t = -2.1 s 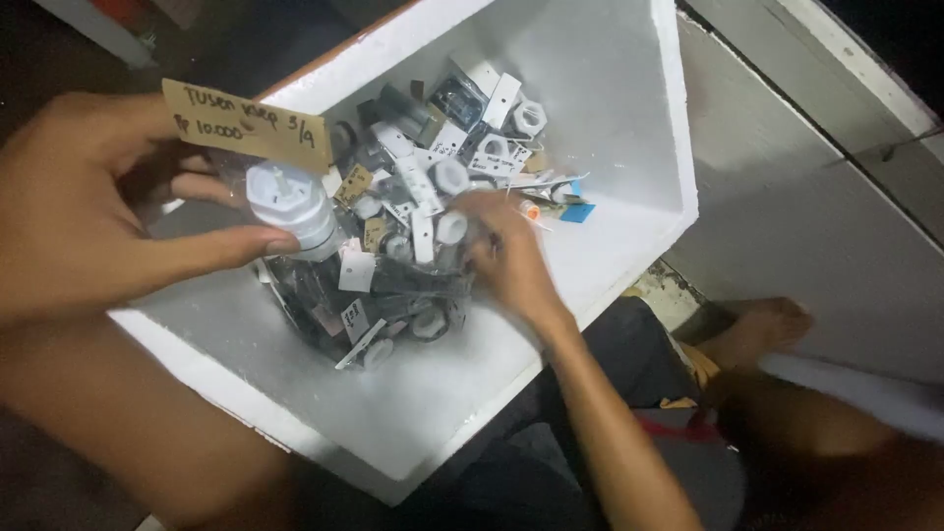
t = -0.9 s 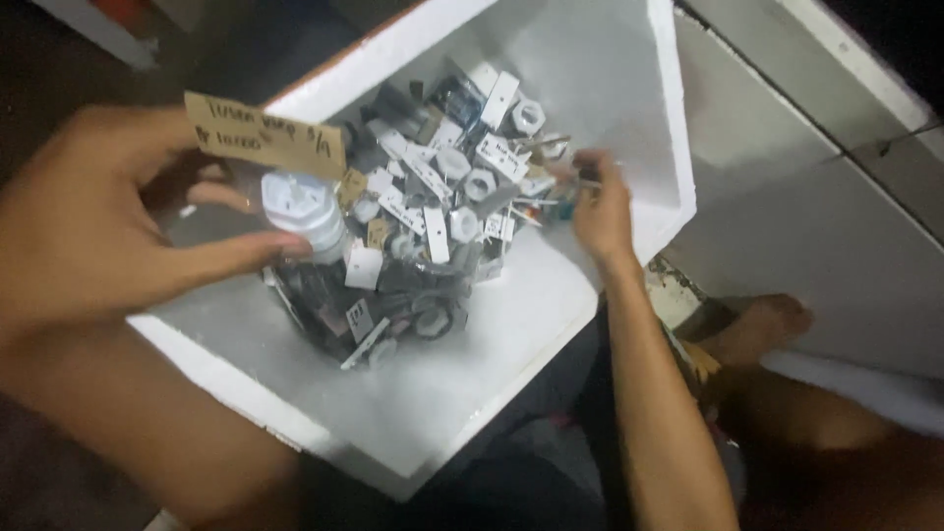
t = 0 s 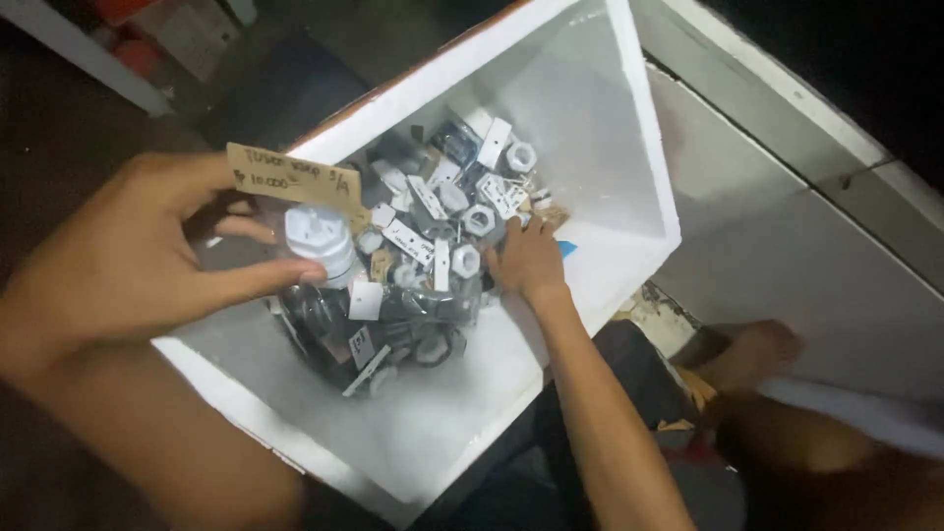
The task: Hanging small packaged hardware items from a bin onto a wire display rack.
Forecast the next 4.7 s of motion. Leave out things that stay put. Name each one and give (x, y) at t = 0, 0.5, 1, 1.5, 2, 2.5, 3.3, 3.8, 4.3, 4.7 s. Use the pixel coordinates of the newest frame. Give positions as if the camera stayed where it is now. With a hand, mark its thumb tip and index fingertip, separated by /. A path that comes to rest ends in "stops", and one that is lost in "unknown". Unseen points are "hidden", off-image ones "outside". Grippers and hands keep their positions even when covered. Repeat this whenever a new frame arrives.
white valve packet with brown price card: (314, 229) (315, 224) (309, 216) (315, 217) (318, 209) (328, 200) (341, 189) (316, 214) (308, 218) (323, 213)
bunch of white wire display hooks: hidden hidden (548, 169) (496, 166) (531, 147) (501, 124) (430, 205) stops
left hand: (295, 292)/(302, 199) (296, 291)/(308, 189) (294, 282)/(312, 175) (299, 285)/(298, 181) (300, 274)/(313, 165) (305, 276)/(305, 174) (326, 262)/(290, 170) (304, 286)/(285, 189) (312, 287)/(274, 181) (314, 279)/(284, 179)
right hand: (490, 248)/(516, 225) (503, 268)/(512, 253) (600, 188)/(591, 179) (583, 188)/(539, 157) (602, 169)/(577, 142) (577, 171)/(596, 105) (365, 315)/(354, 281) (425, 254)/(392, 225) (444, 270)/(404, 226) (414, 339)/(394, 302)

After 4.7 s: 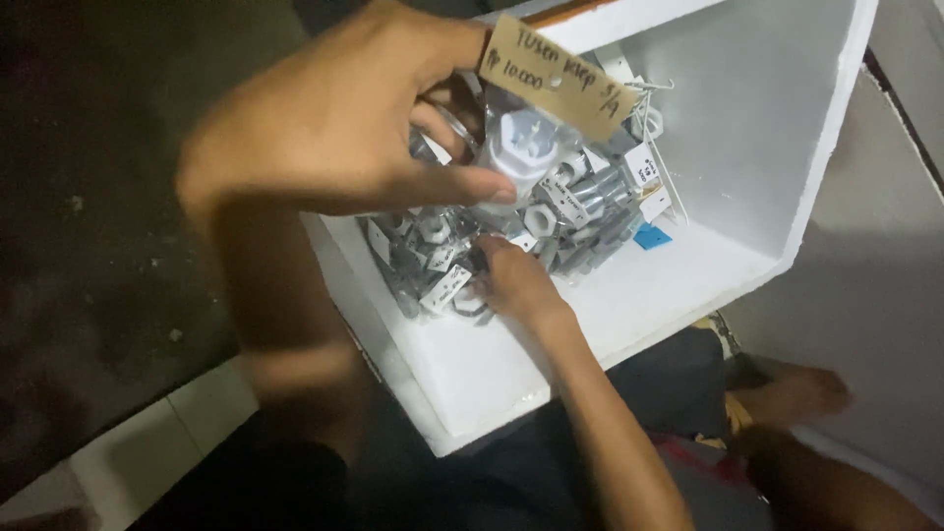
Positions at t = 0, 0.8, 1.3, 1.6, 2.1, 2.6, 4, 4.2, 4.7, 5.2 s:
white valve packet with brown price card: (529, 130) (534, 138) (528, 144) (524, 143) (533, 139) (526, 134) (525, 122) (532, 129) (534, 110) outside
small black and white foot valve packet: (472, 291) (497, 281) (548, 236) (564, 237) (613, 200) (492, 264) hidden hidden hidden hidden
left hand: (493, 195)/(502, 79) (506, 208)/(503, 100) (492, 207)/(503, 102) (487, 206)/(511, 102) (519, 216)/(502, 80) (520, 202)/(490, 66) (510, 195)/(505, 83) (521, 193)/(519, 101) (481, 186)/(548, 71) (895, 458)/outside
right hand: (482, 290)/(476, 248) (528, 291)/(512, 246) (581, 266)/(569, 227) (592, 269)/(572, 211) (635, 226)/(626, 212) (530, 230)/(530, 218) (527, 217)/(542, 159) (479, 278)/(435, 221) (580, 240)/(580, 186) outside

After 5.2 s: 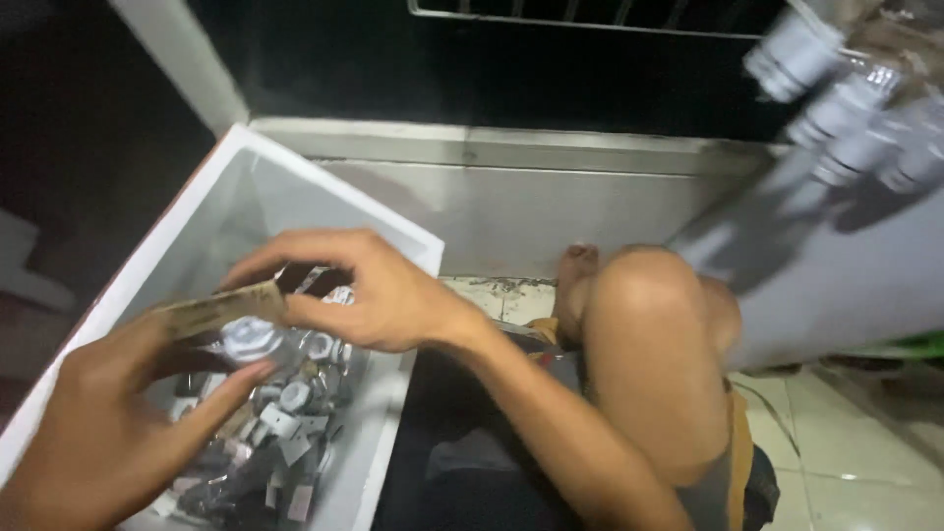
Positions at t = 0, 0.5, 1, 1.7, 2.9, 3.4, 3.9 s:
white valve packet with brown price card: (246, 333) (725, 206) outside outside outside outside hidden
left hand: (264, 394)/(248, 336) (674, 222)/(678, 162) (928, 213)/(923, 205) outside outside outside/(935, 178) (693, 270)/(724, 218)
right hand: (290, 310)/(239, 283) (726, 168)/(722, 148) outside outside outside outside outside

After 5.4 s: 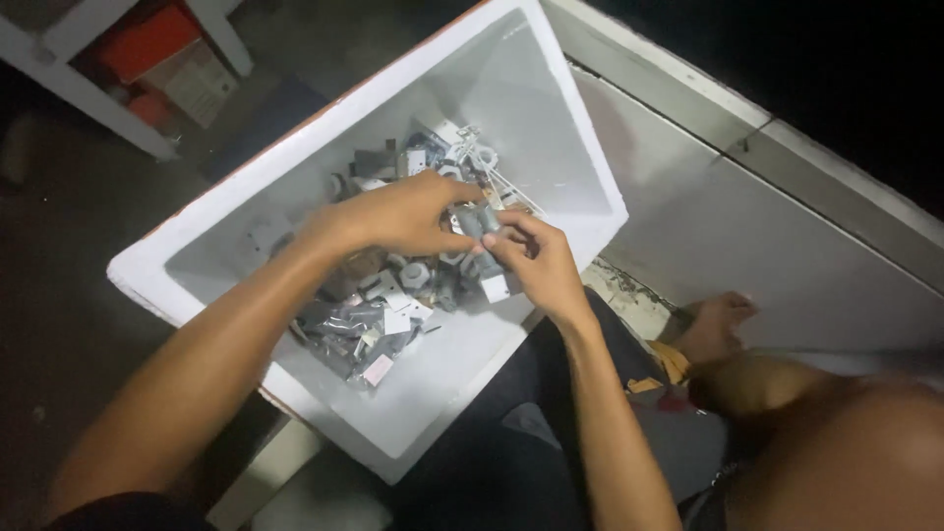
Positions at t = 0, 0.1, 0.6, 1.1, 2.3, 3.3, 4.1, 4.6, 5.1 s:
grey socket packet with white 'Sock 5/8' card: (481, 248) (483, 246) (517, 202) (529, 234) outside outside outside outside outside
left hand: (470, 241)/(471, 198) (472, 232)/(482, 197) (420, 211)/(439, 173) (445, 215)/(444, 199) outside outside outside outside outside
right hand: (481, 242)/(487, 220) (484, 245)/(492, 221) (538, 227)/(537, 210) (553, 226)/(548, 199) outside outside outside outside outside

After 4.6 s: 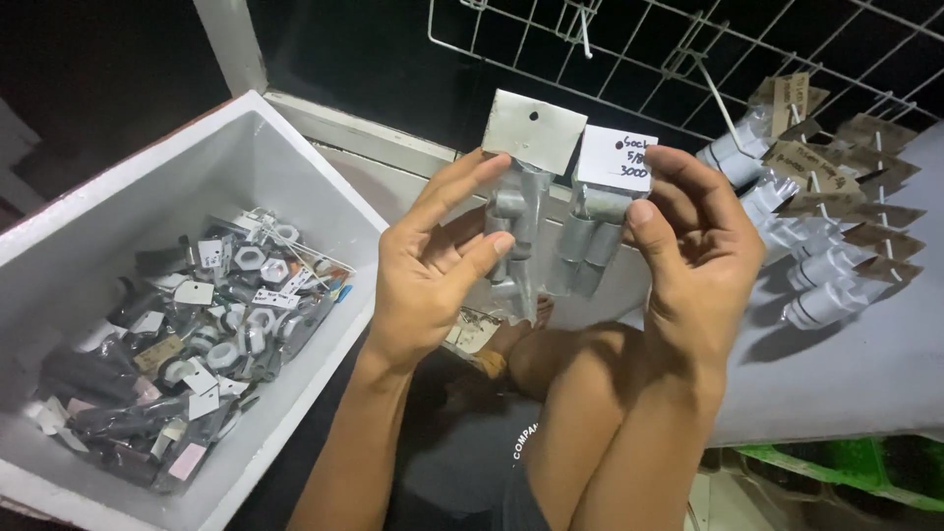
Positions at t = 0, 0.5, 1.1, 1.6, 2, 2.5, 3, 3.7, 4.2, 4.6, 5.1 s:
grey socket packet with white 'Sock 5/8' card: (599, 207) (602, 210) (642, 224) (716, 220) (718, 213) (705, 205) (695, 179) (694, 177) (693, 177) (696, 177) (700, 160)
grey fittings packet with plain white card: (521, 195) (521, 193) (532, 221) (567, 126) (570, 134) (575, 148) (576, 140) (569, 145) (578, 140) (584, 135) (573, 123)
left hand: (507, 248)/(503, 168) (508, 241)/(507, 162) (542, 231)/(535, 188) (572, 143)/(576, 76) (576, 146)/(587, 85) (589, 155)/(605, 104) (594, 147)/(605, 88) (581, 149)/(583, 88) (591, 145)/(594, 79) (596, 138)/(599, 68) (598, 142)/(610, 77)
right hand: (629, 210)/(659, 159) (639, 208)/(665, 157) (676, 215)/(701, 192) (765, 213)/(801, 192) (760, 210)/(799, 186) (745, 192)/(776, 178) (726, 175)/(754, 153) (718, 179)/(751, 154) (723, 177)/(759, 152) (721, 178)/(760, 150) (708, 175)/(750, 143)

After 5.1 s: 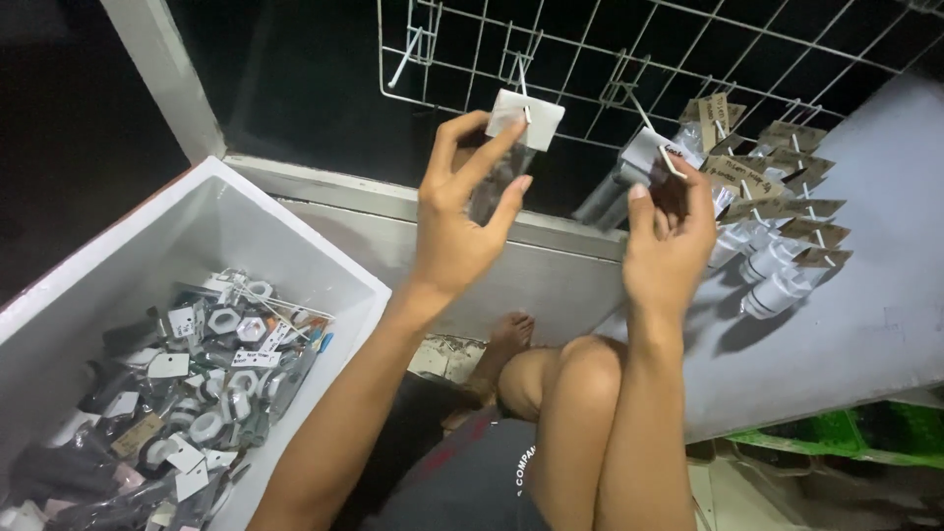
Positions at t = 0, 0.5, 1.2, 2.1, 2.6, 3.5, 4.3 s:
grey socket packet with white 'Sock 5/8' card: (625, 177) (608, 115) (609, 97) (609, 95) (556, 97) stops
grey fittings packet with plain white card: (509, 159) (502, 110) (504, 106) (512, 73) (469, 90) stops
grey fittings packet with plain white card: hidden hidden hidden hidden hidden (261, 415) (228, 429)
left hand: (527, 176)/(524, 122) (530, 120)/(521, 70) (530, 134)/(512, 53) (529, 146)/(523, 55) (302, 257)/(304, 228) (172, 417)/(194, 377) (194, 392)/(197, 390)
right hand: (634, 189)/(664, 158) (599, 109)/(639, 88) (584, 93)/(630, 72) (577, 111)/(631, 80) (455, 209)/(476, 173) (280, 417)/(259, 388) (248, 412)/(248, 414)

